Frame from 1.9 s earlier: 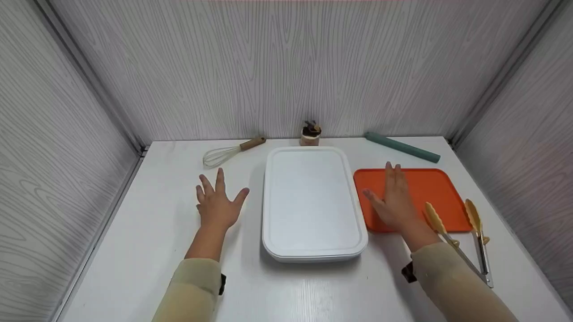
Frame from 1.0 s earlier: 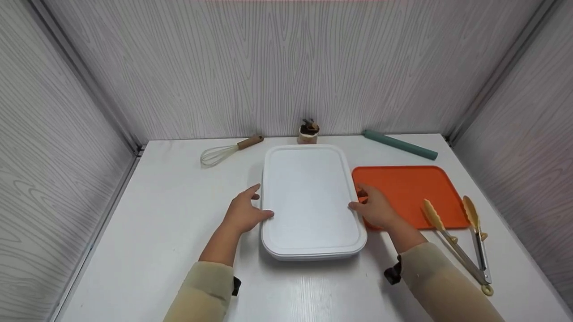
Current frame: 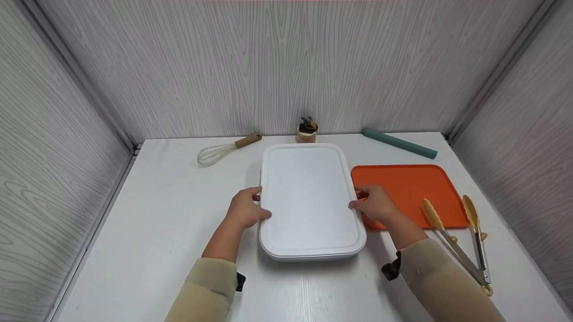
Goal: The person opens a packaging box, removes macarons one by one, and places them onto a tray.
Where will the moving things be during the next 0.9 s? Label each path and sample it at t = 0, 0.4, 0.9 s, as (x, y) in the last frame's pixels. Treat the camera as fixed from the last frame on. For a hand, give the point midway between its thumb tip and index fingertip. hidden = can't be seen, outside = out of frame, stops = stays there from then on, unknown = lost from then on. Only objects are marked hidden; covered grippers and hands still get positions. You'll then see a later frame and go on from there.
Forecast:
white box lid: (309, 198) (309, 197) (296, 193)
left hand: (262, 195) (260, 195) (247, 191)

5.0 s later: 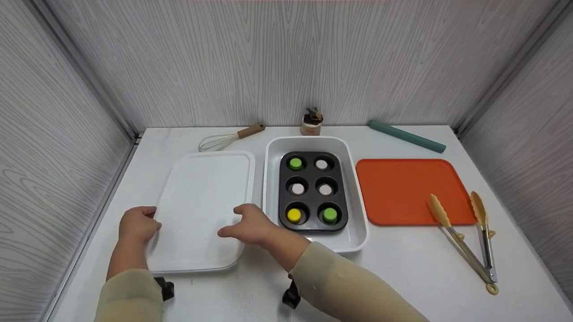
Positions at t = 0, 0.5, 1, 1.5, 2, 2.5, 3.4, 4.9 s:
left hand: (153, 213) (153, 214) (160, 214) (157, 215) (161, 203) (227, 183) (267, 214) (268, 215)

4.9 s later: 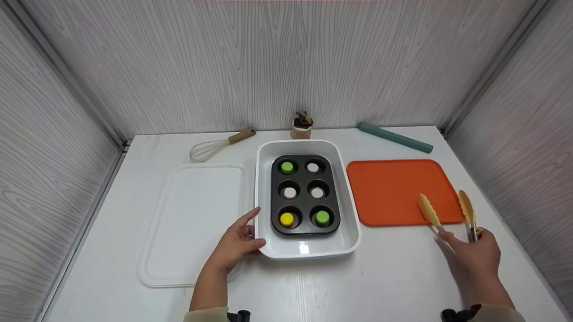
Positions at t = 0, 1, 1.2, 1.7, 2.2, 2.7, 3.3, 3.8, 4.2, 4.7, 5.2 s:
yellow-tipped metal tongs: (458, 233) (436, 210) (413, 200) (360, 201) (334, 215) (325, 216) (316, 214) (314, 214) (314, 215) (318, 211) (345, 181)
yellow macaron: (286, 219) (286, 219) (286, 219) (286, 219) (286, 219) (286, 219) (286, 219) (286, 219) (287, 217) (286, 212) (312, 177)
right hand: (455, 226) (431, 203) (405, 197) (356, 201) (328, 215) (319, 213) (315, 214) (314, 215) (311, 215) (314, 208) (347, 180)

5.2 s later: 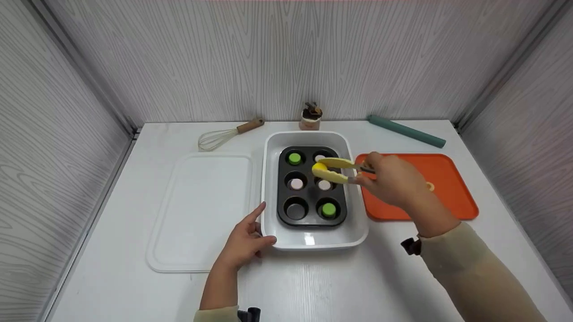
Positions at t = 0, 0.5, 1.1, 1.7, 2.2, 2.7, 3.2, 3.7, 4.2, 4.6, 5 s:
yellow-tipped metal tongs: (355, 173) (394, 162) (396, 168) (395, 167) (375, 158) (344, 174) (338, 184) (333, 181) (323, 180) (320, 181) (315, 179)
yellow macaron: (320, 168) (363, 154) (370, 161) stops
right hand: (356, 172) (393, 160) (393, 169) (390, 169) (372, 157) (344, 170) (335, 181) (330, 178) (321, 179) (318, 180) (315, 178)

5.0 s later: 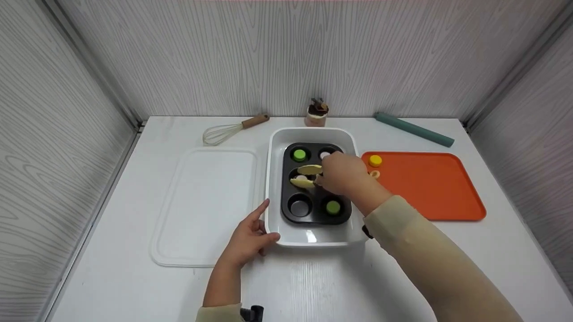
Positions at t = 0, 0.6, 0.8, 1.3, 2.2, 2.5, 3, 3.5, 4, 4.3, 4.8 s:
yellow-tipped metal tongs: (320, 176) (315, 177) (315, 177) (318, 177) (333, 165) (357, 151) (410, 147) (423, 158) (424, 162) (424, 162) (413, 148)
pale pink macaron: (301, 178) (301, 178) (302, 178) (302, 177) (311, 162) (333, 147) (386, 141) (406, 152) (407, 158) stops
right hand: (320, 175) (318, 173) (318, 174) (319, 176) (333, 165) (357, 153) (406, 151) (422, 161) (424, 166) (423, 164) (411, 148)

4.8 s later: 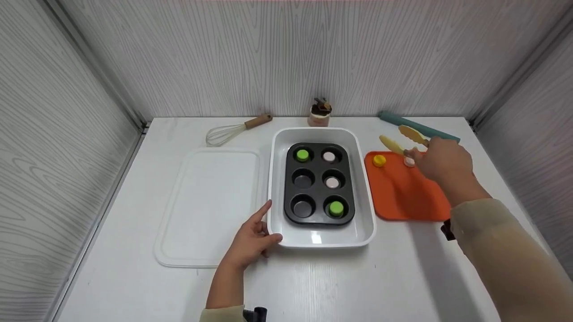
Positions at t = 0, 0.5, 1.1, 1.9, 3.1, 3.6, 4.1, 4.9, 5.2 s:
yellow-tipped metal tongs: (417, 148) (400, 144) (355, 147) (332, 153) (317, 157) (310, 156) (322, 148) (417, 133) (450, 142)
green macaron: (303, 154) (303, 154) (303, 154) (303, 154) (303, 154) (301, 154) (303, 143) (388, 123) (423, 131)
right hand: (415, 148) (398, 143) (356, 144) (331, 147) (319, 158) (316, 158) (323, 148) (418, 135) (451, 144)

